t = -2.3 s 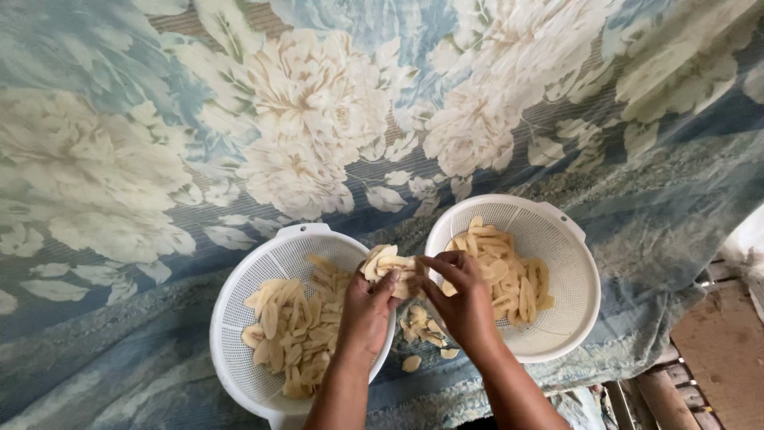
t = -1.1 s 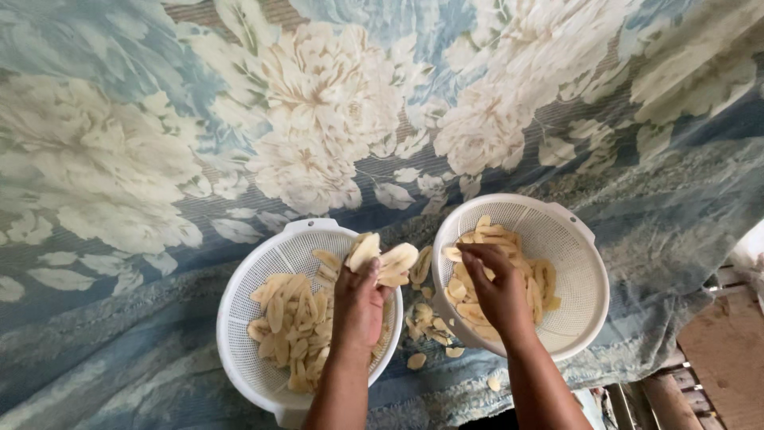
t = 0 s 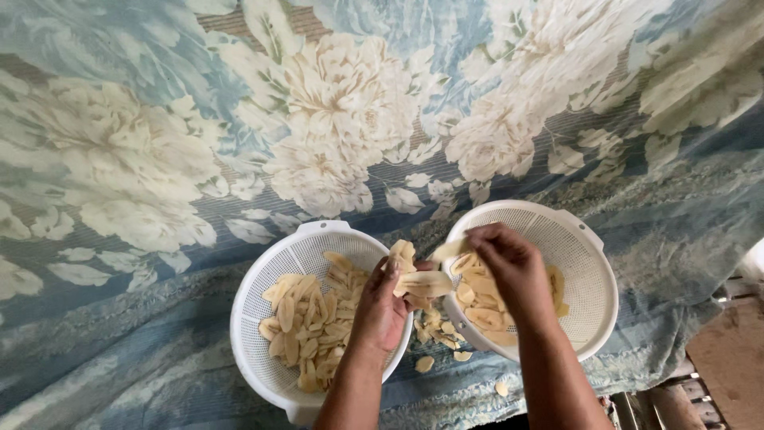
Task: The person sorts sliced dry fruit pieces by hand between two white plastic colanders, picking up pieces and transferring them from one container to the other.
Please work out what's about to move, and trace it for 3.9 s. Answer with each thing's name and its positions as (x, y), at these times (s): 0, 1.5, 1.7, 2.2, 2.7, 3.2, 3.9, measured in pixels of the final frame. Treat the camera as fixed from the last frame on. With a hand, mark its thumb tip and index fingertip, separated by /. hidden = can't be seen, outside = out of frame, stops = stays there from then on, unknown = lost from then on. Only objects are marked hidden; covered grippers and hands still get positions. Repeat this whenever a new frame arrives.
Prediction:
bunch of banana slices: (414, 272) (426, 304) (427, 302) (425, 292) (436, 299) (428, 298) (458, 275)
pale banana slice: hidden hidden hidden hidden (443, 272) (472, 252) hidden
left hand: (392, 263)/(410, 252) (415, 279)/(429, 280) (417, 280)/(435, 284) (417, 275)/(431, 271) (439, 297)/(445, 289) (417, 278)/(427, 274) (446, 275)/(440, 251)
right hand: (474, 244)/(467, 238) (447, 278)/(435, 262) (448, 275)/(437, 258) (469, 256)/(463, 244) (459, 265)/(451, 253) (496, 245)/(490, 233) (483, 276)/(476, 264)

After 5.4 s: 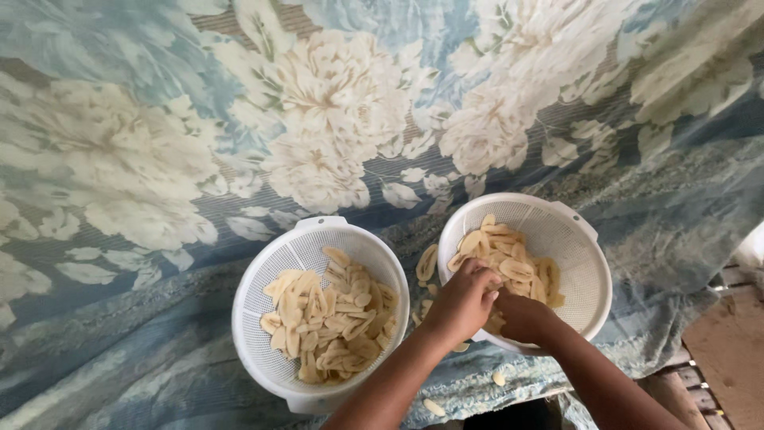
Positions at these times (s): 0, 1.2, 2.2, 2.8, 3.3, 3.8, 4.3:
bunch of banana slices: hidden hidden (347, 299) (345, 302) (348, 309) (320, 274) (343, 266)
left hand: (496, 296)/(495, 285) (394, 249)/(393, 237) (349, 306)/(339, 296) (340, 324)/(341, 295) (349, 334)/(353, 315) (316, 272)/(319, 257) (333, 263)/(333, 256)
right hand: (496, 326)/(493, 308) (527, 260)/(526, 250) (489, 283)/(490, 268) (481, 289)/(481, 276) (478, 290)/(475, 278) (475, 290)/(474, 276) (364, 296)/(365, 264)

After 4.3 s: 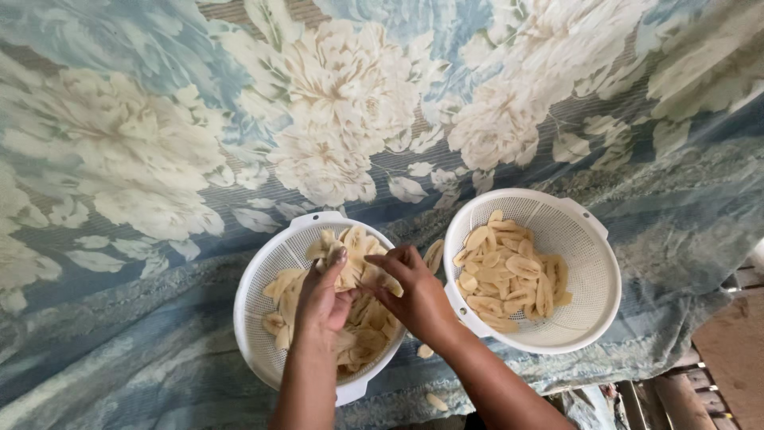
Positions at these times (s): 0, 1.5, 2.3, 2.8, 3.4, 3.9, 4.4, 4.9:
bunch of banana slices: (351, 257) (363, 249) (386, 249) stops
left hand: (340, 253)/(342, 246) (345, 250)/(349, 235) (369, 250)/(374, 236) (347, 248)/(378, 239) (352, 248)/(378, 236) (384, 254)/(382, 238) (375, 254)/(379, 237) (375, 253)/(381, 236)
right hand: (370, 289)/(373, 256) (510, 245)/(500, 230) (497, 246)/(498, 237) (389, 277)/(391, 264) (420, 268)/(402, 247) (422, 284)/(391, 258) (516, 228)/(510, 214) (414, 284)/(421, 270)

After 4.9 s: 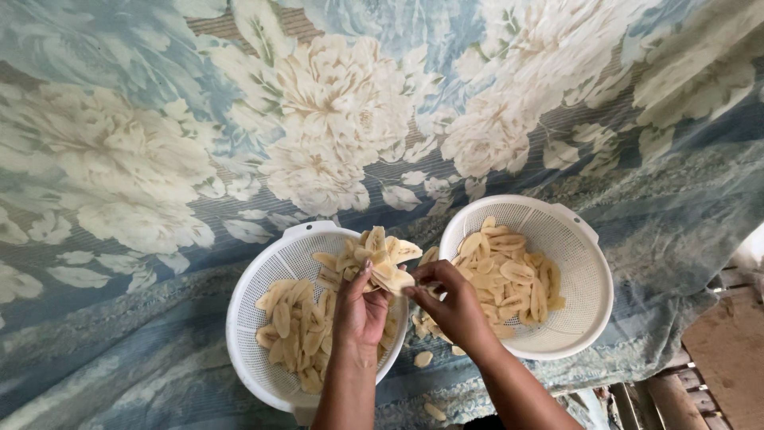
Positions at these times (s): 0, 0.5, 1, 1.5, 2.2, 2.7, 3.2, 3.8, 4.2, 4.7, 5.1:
pale banana slice: (394, 281) (396, 285) (511, 257) hidden hidden hidden hidden hidden hidden hidden hidden
pale banana slice: hidden hidden hidden (413, 283) (410, 275) (424, 270) (512, 264) hidden hidden hidden hidden
left hand: (367, 264)/(371, 246) (355, 264)/(362, 249) (365, 265)/(367, 245) (376, 268)/(376, 250) (374, 263)/(365, 247) (387, 263)/(379, 248) (376, 265)/(369, 251) (394, 275)/(383, 257) (385, 273)/(372, 252) stops
right hand: (407, 293)/(414, 279) (416, 294)/(412, 283) (499, 257)/(498, 243) (432, 287)/(427, 277) (430, 280)/(427, 263) (409, 267)/(410, 256) (497, 258)/(498, 240) (422, 277)/(416, 266) (516, 244)/(512, 230) (429, 290)/(428, 276) (461, 276)/(459, 260)

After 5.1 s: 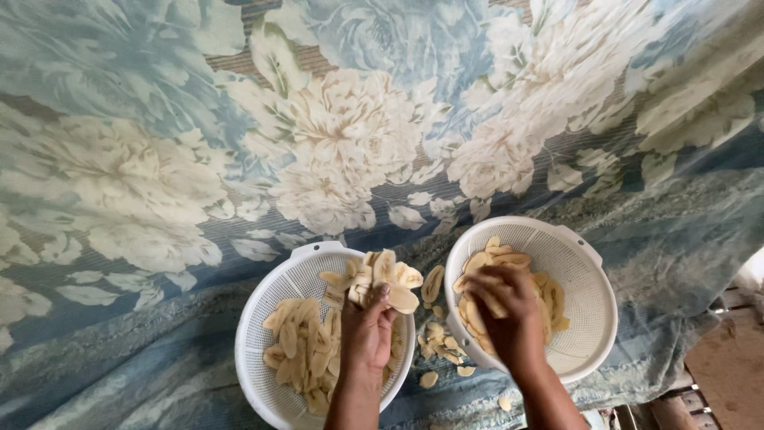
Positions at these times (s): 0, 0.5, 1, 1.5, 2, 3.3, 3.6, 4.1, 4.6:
left hand: (386, 287)/(373, 269) (405, 301)/(394, 276) (401, 298)/(390, 272) (387, 295)/(376, 269) (388, 296)/(383, 275) (388, 290)/(383, 266) stops
right hand: (465, 293)/(464, 278) (426, 305)/(418, 289) (444, 268)/(435, 258) (420, 304)/(425, 284) (466, 281)/(463, 265) (419, 268)/(420, 265) (423, 269)/(423, 266) (428, 277)/(429, 272) (514, 248)/(509, 237)

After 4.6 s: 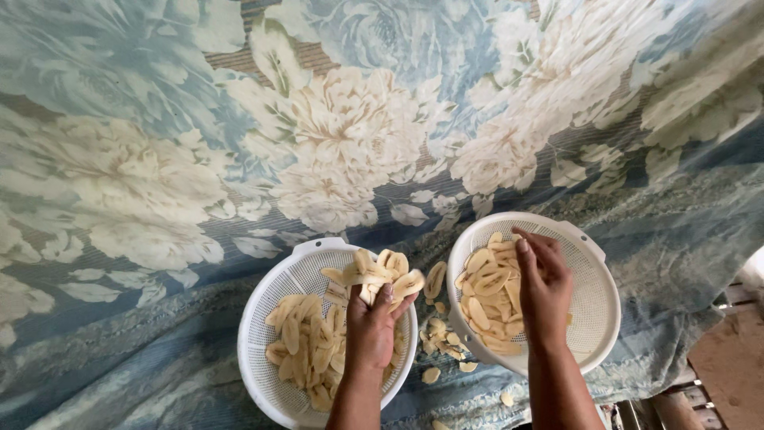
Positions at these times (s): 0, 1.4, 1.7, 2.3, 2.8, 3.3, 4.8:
bunch of banana slices: (384, 275) (389, 273) (396, 279) stops
pale banana slice: hidden (427, 285) (455, 235) hidden hidden hidden hidden
left hand: (388, 286)/(383, 266) (407, 293)/(403, 266) (398, 287)/(395, 267) (402, 293)/(401, 271) (410, 302)/(407, 271) (397, 292)/(393, 263) (389, 293)/(397, 268)
right hand: (519, 245)/(513, 234) (407, 288)/(412, 271) (467, 263)/(468, 254) (478, 283)/(471, 273) (421, 302)/(417, 275) (472, 263)/(481, 257) (419, 311)/(411, 286)

